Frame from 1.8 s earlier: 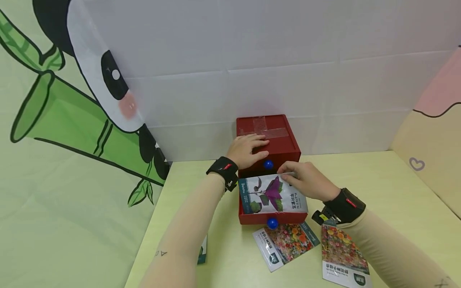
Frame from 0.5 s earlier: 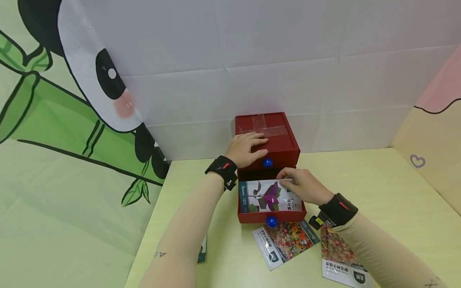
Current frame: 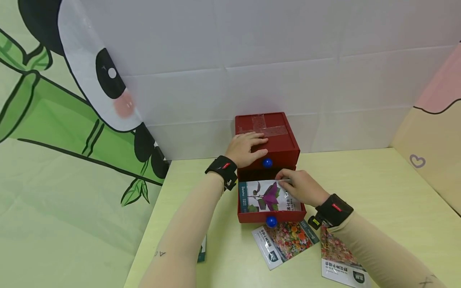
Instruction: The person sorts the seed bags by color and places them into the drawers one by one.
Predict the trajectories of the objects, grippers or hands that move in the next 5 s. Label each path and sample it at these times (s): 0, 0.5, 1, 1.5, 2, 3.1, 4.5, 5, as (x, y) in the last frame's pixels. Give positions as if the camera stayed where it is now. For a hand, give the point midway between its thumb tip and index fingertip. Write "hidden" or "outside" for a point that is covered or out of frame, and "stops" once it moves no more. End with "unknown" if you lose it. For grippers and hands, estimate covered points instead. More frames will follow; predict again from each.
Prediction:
right hand: (270, 183) (268, 190) (268, 192) (269, 187) (274, 161) (259, 141) unknown

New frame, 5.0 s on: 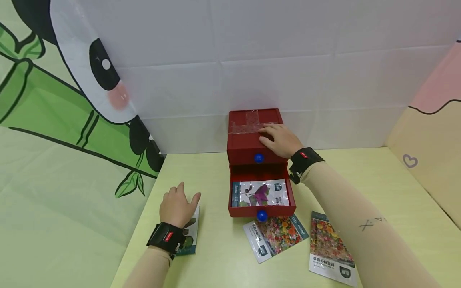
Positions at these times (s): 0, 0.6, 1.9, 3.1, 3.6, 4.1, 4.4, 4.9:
seed bag with purple leaf picture: (189, 233) (187, 222) (187, 223) (190, 218) (193, 207) (195, 194) (201, 190) (221, 185)
left hand: (186, 188) (181, 214) (178, 218) (171, 205) (173, 193) (178, 178) (184, 170) (206, 165)

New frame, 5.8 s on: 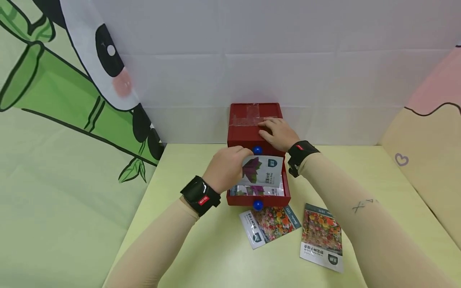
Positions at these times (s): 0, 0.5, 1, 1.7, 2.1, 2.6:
seed bag with purple leaf picture: (256, 171) (265, 178) (261, 182) (263, 180) (268, 171) (271, 167)
left hand: (243, 160) (252, 167) (251, 170) (254, 169) (258, 163) (260, 159)
right hand: (253, 128) (252, 128) (253, 129) (253, 127) (255, 121) (257, 116)

